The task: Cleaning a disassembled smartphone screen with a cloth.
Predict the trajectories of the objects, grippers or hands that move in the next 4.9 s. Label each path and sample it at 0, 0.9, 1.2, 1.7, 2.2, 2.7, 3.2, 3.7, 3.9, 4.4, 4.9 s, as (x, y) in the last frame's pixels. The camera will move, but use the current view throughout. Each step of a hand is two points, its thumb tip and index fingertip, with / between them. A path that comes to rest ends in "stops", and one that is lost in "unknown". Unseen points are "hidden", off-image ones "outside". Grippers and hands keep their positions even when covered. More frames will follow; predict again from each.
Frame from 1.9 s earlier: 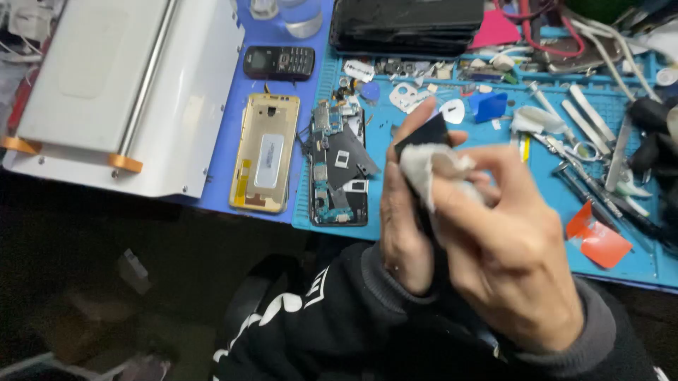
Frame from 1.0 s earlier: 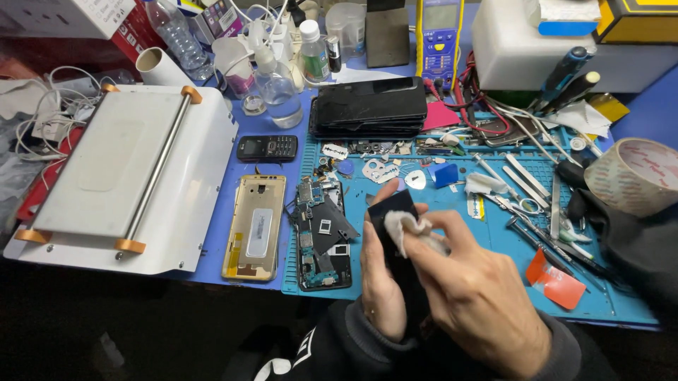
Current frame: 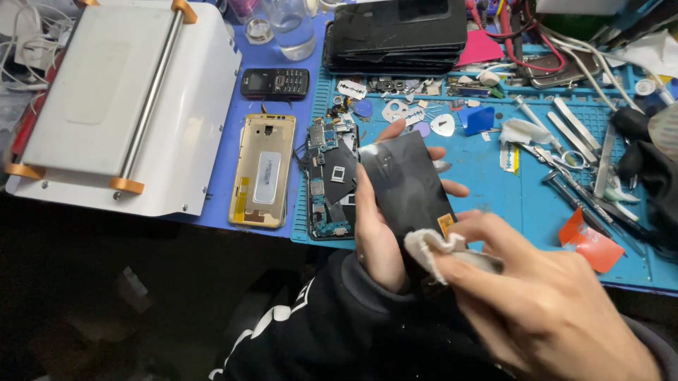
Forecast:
black smartphone display panel: (414, 206) (408, 209) (407, 210) (394, 203) (398, 204) (397, 203) (416, 225) (414, 226) (414, 220) (416, 211) (422, 225)
white cleaning cloth: (441, 252) (416, 215) (415, 212) (445, 242) (427, 237) (437, 261) (395, 199) (420, 204) (421, 208) (422, 217) (421, 207)
left hand: (360, 166)/(400, 122) (332, 184)/(392, 130) (335, 186)/(394, 133) (315, 179)/(369, 122) (330, 190)/(384, 129) (318, 191)/(380, 126) (335, 204)/(402, 145) (346, 195)/(407, 142) (363, 186)/(401, 140) (355, 179)/(394, 128) (361, 188)/(407, 138)
right hand: (462, 293)/(429, 262) (430, 256)/(397, 213) (427, 254)/(399, 215) (472, 295)/(426, 245) (449, 283)/(412, 244) (468, 312)/(414, 267) (402, 235)/(375, 204) (432, 253)/(405, 218) (441, 262)/(404, 218) (438, 256)/(402, 225) (433, 246)/(399, 210)

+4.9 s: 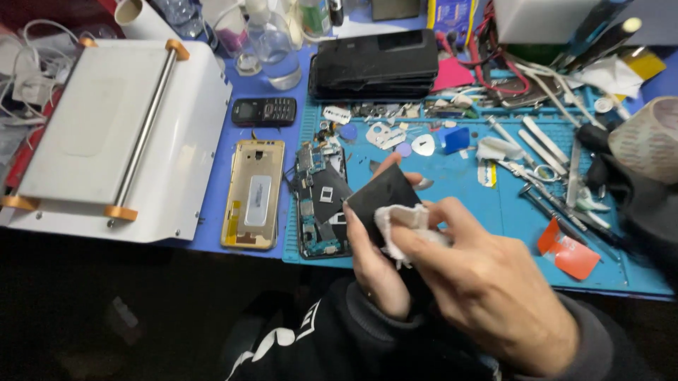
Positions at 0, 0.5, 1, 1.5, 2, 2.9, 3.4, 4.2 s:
black smartphone display panel: (408, 243) (408, 254) (413, 261) (419, 263) (401, 239) (408, 258) (414, 260) (411, 263)
white cleaning cloth: (406, 225) (395, 227) (421, 190) (422, 188) (384, 319) (414, 221) (421, 197) (415, 207)
left hand: (349, 210)/(391, 162) (344, 218)/(397, 168) (362, 222)/(403, 184) (364, 239)/(383, 201) (336, 207)/(390, 163) (340, 229)/(394, 171) (357, 233)/(407, 179) (347, 235)/(403, 174)
right hand: (419, 263)/(385, 229) (411, 262)/(378, 230) (430, 230)/(405, 194) (431, 224)/(401, 190) (389, 345)/(360, 336) (433, 243)/(398, 209) (432, 238)/(404, 198) (435, 252)/(399, 213)

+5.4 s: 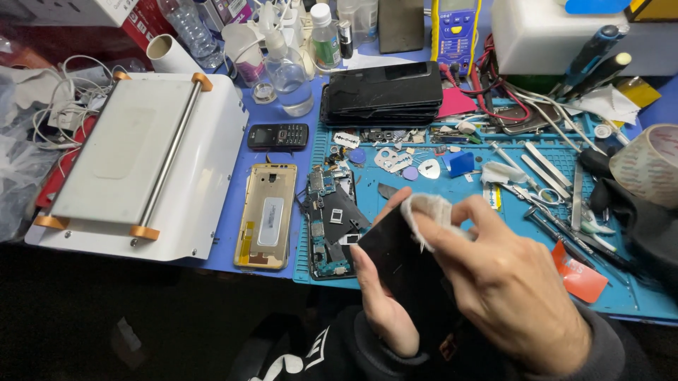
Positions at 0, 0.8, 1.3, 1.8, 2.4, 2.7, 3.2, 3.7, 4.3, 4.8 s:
black smartphone display panel: (415, 279) (414, 281) (410, 274) (405, 264) (414, 276) (406, 270) (385, 254) (414, 258) stops
white cleaning cloth: (431, 215) (425, 223) (423, 235) (443, 249) (408, 232) (389, 266) (542, 233) (451, 224) (454, 246) (458, 255)
left hand: (353, 249)/(406, 197) (350, 251)/(403, 194) (346, 242)/(399, 191) (342, 238)/(389, 183) (357, 243)/(410, 195) (339, 244)/(396, 194) (318, 222)/(367, 174) (355, 218)/(395, 178) (353, 209)/(389, 176) (360, 205)/(396, 180)
right hand: (448, 260)/(408, 221) (441, 269)/(409, 233) (442, 278)/(406, 241) (468, 296)/(424, 251) (423, 273)/(388, 236) (416, 302)/(370, 273) (529, 266)/(522, 236) (474, 259)/(435, 233) (494, 283)/(436, 256) (492, 287)/(444, 266)

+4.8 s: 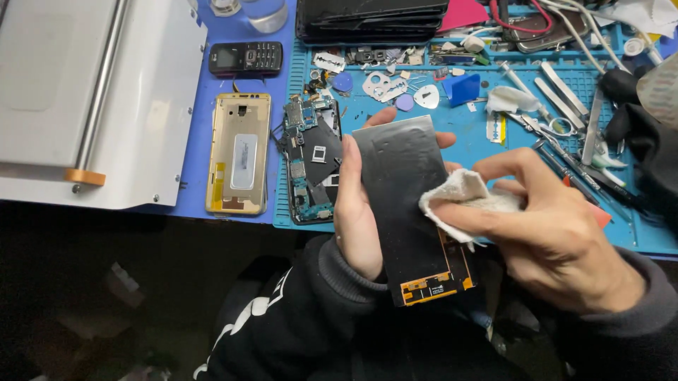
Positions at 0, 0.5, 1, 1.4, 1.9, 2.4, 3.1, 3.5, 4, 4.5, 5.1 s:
black smartphone display panel: (413, 210) (412, 209) (404, 206) (418, 213) (418, 213) (417, 213) (418, 216) (419, 217) (407, 207) (386, 191) (360, 180)
white cleaning cloth: (462, 200) (481, 188) (554, 142) (445, 196) (464, 190) (466, 190) (453, 188) (461, 181) (575, 128) (545, 213) (481, 279)
left hand: (345, 143)/(391, 108) (346, 140)/(397, 114) (335, 138)/(389, 110) (356, 141)/(405, 116) (355, 140)/(407, 122) (353, 142)/(403, 119) (356, 146)/(406, 125) (361, 146)/(414, 128) (340, 143)/(391, 112) (313, 140)/(371, 102) (278, 149)/(320, 107)
right hand: (498, 235)/(445, 215) (517, 225)/(462, 206) (557, 183)/(530, 146) (476, 223)/(425, 217) (500, 207)/(447, 208) (515, 213)/(451, 205) (501, 214)/(434, 205) (522, 219)/(448, 197) (570, 179)/(556, 132) (525, 250)/(531, 215) (504, 314)/(464, 279)

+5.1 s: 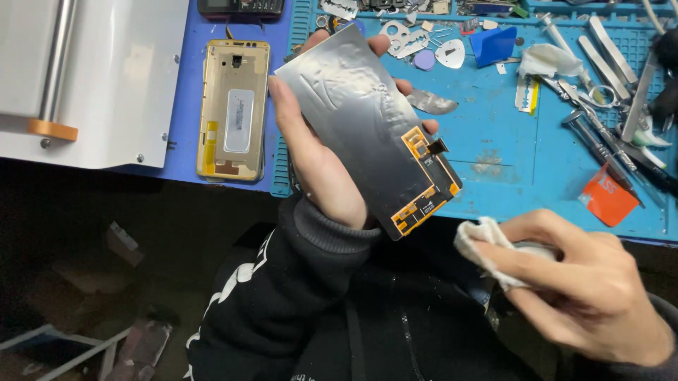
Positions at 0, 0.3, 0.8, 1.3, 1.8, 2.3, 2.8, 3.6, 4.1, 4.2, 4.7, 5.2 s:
black smartphone display panel: (369, 131) (376, 137) (365, 129) (354, 129) (351, 138) (359, 146) (383, 155) (381, 141) (389, 144) (400, 150) (435, 180) (368, 140)
white cleaning cloth: (494, 249) (488, 194) (491, 233) (418, 228) (409, 212) (432, 223) (379, 190) (577, 180) (497, 190) (492, 182) (489, 114) (499, 239)
left hand: (271, 88)/(325, 36) (290, 90)/(345, 36) (270, 103)/(317, 35) (266, 138)/(281, 45) (255, 153)/(272, 58) (264, 166)/(278, 62) (309, 175)/(317, 71) (270, 98)/(346, 17) (277, 107)/(360, 20) (297, 100)/(390, 31) (339, 117)/(434, 71) (270, 75)/(338, 20)
right hand: (514, 286)/(476, 248) (502, 235)/(478, 198) (483, 261)/(482, 236) (442, 273)/(413, 245) (432, 251)/(394, 217) (451, 272)/(419, 233) (409, 235)/(352, 196) (584, 176)/(579, 152) (499, 221)/(494, 188) (497, 214)/(484, 181) (485, 142)/(475, 114) (503, 242)/(476, 225)

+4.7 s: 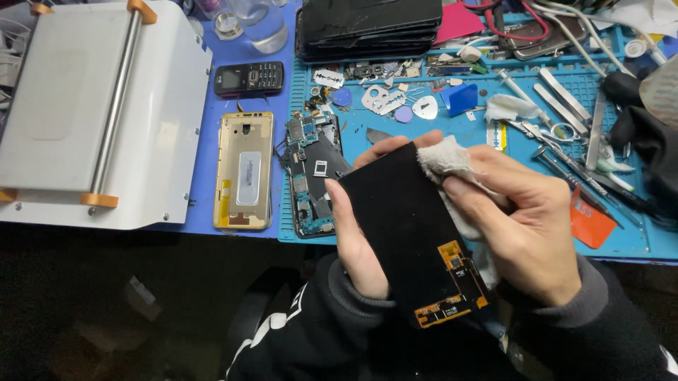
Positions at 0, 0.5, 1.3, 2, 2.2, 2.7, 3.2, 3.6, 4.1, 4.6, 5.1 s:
black smartphone display panel: (413, 231) (356, 199) (347, 227) (346, 245) (349, 234) (356, 229) (351, 218) (352, 219) (353, 203) (350, 192) (340, 209)
white cleaning cloth: (454, 171) (487, 279) (453, 263) (449, 251) (442, 243) (451, 256) (496, 281) (514, 225) (540, 217) (538, 237) (497, 257)
left hand: (327, 184)/(401, 143) (271, 153)/(323, 109) (270, 276)/(293, 150) (279, 322)/(281, 195) (275, 297)/(281, 183) (278, 279)/(286, 172) (263, 246)/(276, 153) (251, 234)/(277, 142) (251, 210)/(280, 122) (251, 202)/(281, 128) (241, 233)/(262, 142)
right hand: (454, 194)/(443, 171) (491, 282)/(464, 267) (440, 278)/(443, 257) (449, 275)/(443, 255) (445, 271)/(436, 248) (449, 279)/(449, 256) (509, 255)/(508, 282) (541, 176)/(517, 180) (641, 136)/(598, 154) (552, 186)/(554, 173) (484, 239)/(494, 221)

